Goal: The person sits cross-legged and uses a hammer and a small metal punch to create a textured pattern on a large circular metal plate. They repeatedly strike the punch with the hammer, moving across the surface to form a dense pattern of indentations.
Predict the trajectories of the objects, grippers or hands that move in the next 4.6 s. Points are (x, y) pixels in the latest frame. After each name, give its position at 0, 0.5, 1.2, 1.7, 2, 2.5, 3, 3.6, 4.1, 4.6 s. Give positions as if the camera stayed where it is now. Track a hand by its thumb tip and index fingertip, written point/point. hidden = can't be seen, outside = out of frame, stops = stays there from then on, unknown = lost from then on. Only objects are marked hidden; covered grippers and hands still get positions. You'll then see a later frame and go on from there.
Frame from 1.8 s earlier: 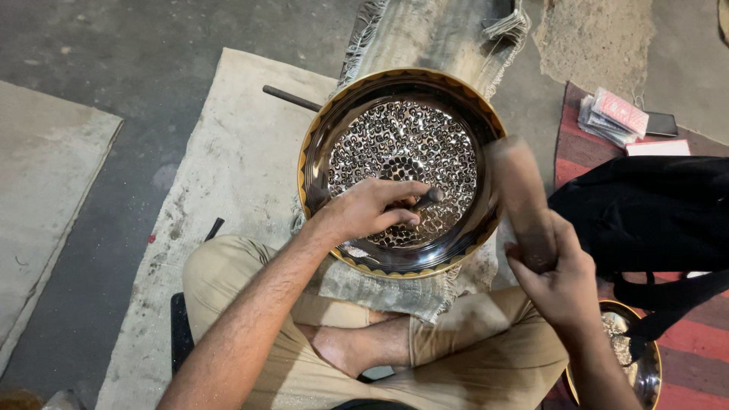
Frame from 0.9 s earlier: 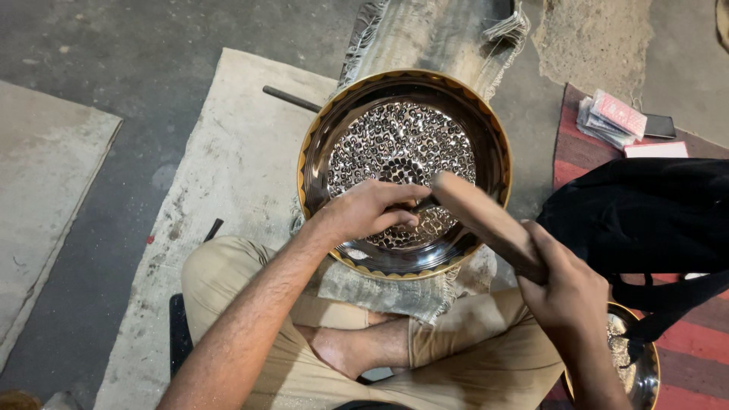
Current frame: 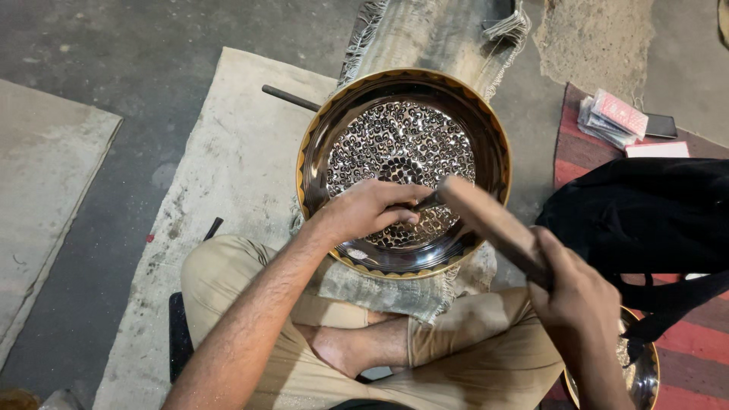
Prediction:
small dark metal punch: (428, 202) (428, 201) (438, 206) (440, 203) (439, 203) (438, 205) (443, 204) (441, 206) stops
wooden mallet stick: (502, 233) (505, 225) (525, 213) (567, 195) (508, 214) (503, 223) (573, 221) (561, 230) (523, 236) (576, 223)
left hand: (418, 221)/(431, 191) (419, 220)/(432, 188) (427, 225)/(444, 193) (429, 221)/(445, 191) (431, 222)/(446, 190) (427, 224)/(448, 191) (427, 222)/(446, 193) (425, 224)/(447, 194) (422, 222)/(442, 190) (422, 223)/(439, 191)
right hand: (531, 276)/(541, 230) (530, 275)/(541, 226) (503, 249)/(537, 231) (516, 225)/(544, 206) (524, 246)/(538, 213) (523, 248)/(533, 220) (528, 246)/(556, 235) (524, 257)/(547, 250) (547, 267)/(560, 236) (535, 251)/(562, 242)

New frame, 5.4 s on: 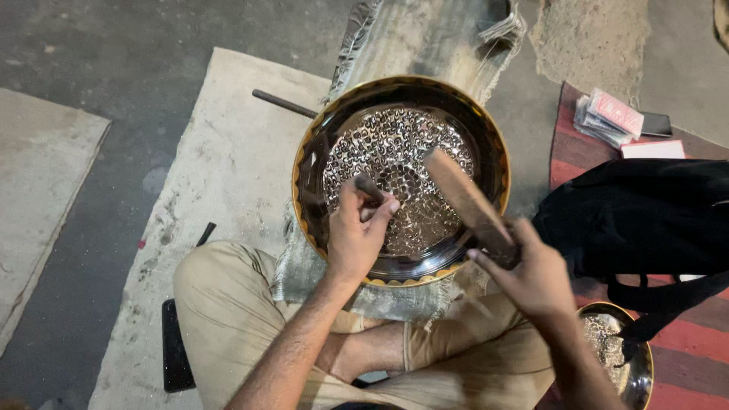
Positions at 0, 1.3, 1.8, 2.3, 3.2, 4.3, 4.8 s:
small dark metal punch: (369, 189) (381, 216) (383, 203) (383, 209) (393, 206) stops
wooden mallet stick: (475, 211) (500, 186) (478, 179) (502, 185) (515, 197) (492, 193) (509, 201)
left hand: (390, 203)/(373, 184) (399, 215)/(384, 196) (400, 212)/(390, 201) (401, 214)/(389, 200) (402, 217)/(398, 190) (396, 221)/(391, 184) (401, 221)/(400, 197)
right hand: (475, 254)/(501, 229) (545, 201)/(492, 152) (523, 216)/(496, 140) (541, 205)/(512, 153) (553, 229)/(546, 171) (523, 229)/(506, 157) (542, 219)/(515, 169)

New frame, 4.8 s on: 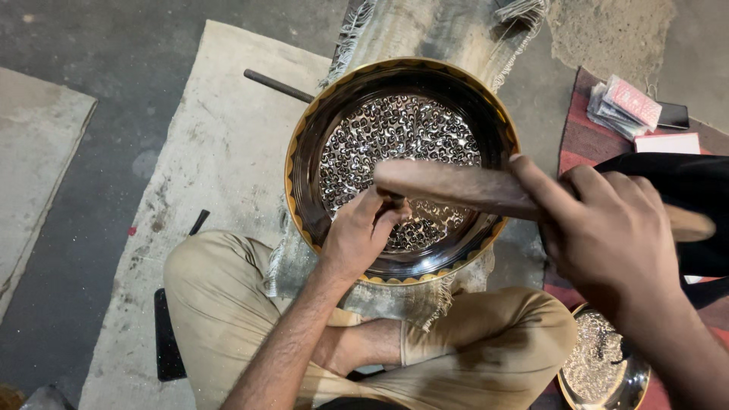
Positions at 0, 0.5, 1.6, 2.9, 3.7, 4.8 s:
small dark metal punch: (393, 202) (399, 193) (400, 200) (403, 198) (408, 197) (428, 221)
wooden mallet stick: (518, 197) (528, 192) (536, 217) (516, 198) (515, 216) (520, 263)
left hand: (402, 213)/(402, 189) (402, 214)/(401, 176) (405, 219)/(405, 185) (400, 218)/(401, 185) (408, 219)/(409, 183) (412, 237)/(433, 208)
right hand: (552, 218)/(527, 163) (556, 231)/(544, 166) (558, 267)/(558, 198) (525, 239)/(545, 174) (548, 254)/(539, 195) (503, 309)/(541, 275)

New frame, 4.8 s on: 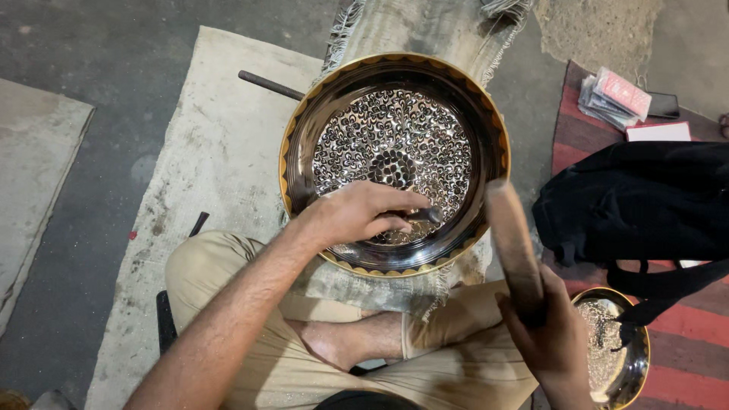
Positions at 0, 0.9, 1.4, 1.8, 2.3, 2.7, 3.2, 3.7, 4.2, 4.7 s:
wooden mallet stick: (516, 254) (532, 244) (507, 248) (536, 254) (501, 257) (515, 262) (525, 283) (549, 283) (541, 277) (511, 274)
left hand: (409, 231)/(429, 202) (411, 228)/(431, 199) (412, 228)/(437, 200) (413, 229)/(440, 201) (411, 230)/(440, 203) (406, 231)/(434, 205) (412, 229)/(438, 196) (405, 238)/(436, 212) stops
right hand: (501, 300)/(538, 264) (499, 276)/(529, 244) (502, 283)/(533, 245) (502, 280)/(536, 249) (510, 295)/(534, 260) (519, 300)/(544, 272) (509, 324)/(545, 290) (487, 318)/(539, 289) (489, 304)/(517, 294) (489, 300)/(525, 275)

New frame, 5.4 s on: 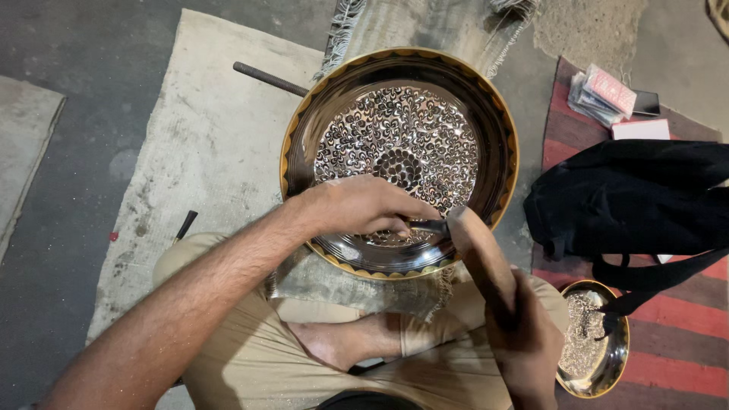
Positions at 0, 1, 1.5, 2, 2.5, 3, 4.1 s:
small dark metal punch: (431, 225) (434, 243) (430, 239) (429, 240) (433, 240) (432, 240) (430, 249)
wooden mallet stick: (486, 269) (488, 294) (493, 297) (477, 289) (516, 312) (497, 309) (476, 304)
left hand: (405, 234)/(441, 216) (404, 249)/(438, 238) (400, 245)/(433, 231) (400, 242)/(434, 231) (401, 241)/(435, 231) (402, 244)/(436, 234) (392, 248)/(424, 244)
right hand: (491, 311)/(512, 280) (481, 340)/(511, 303) (458, 331)/(496, 309) (465, 324)/(492, 301) (471, 320)/(500, 316) (469, 323)/(494, 305) (463, 334)/(497, 311)

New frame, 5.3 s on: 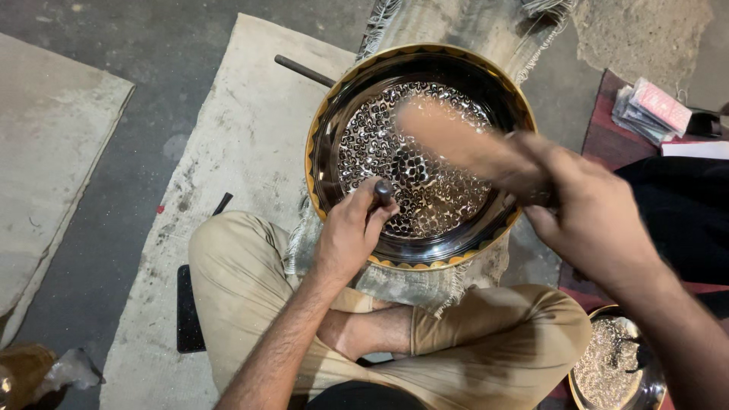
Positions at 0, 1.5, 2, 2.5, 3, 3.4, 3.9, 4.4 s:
wooden mallet stick: (490, 156) (504, 188) (518, 150) (517, 182) (535, 180) (500, 163) (513, 176) (497, 178)
right hand: (527, 203)/(521, 130) (534, 223)/(519, 157) (535, 198)/(552, 126) (569, 199)/(528, 146) (566, 192)/(533, 154) (535, 193)/(509, 132) (546, 192)/(500, 144) (521, 203)/(500, 140)

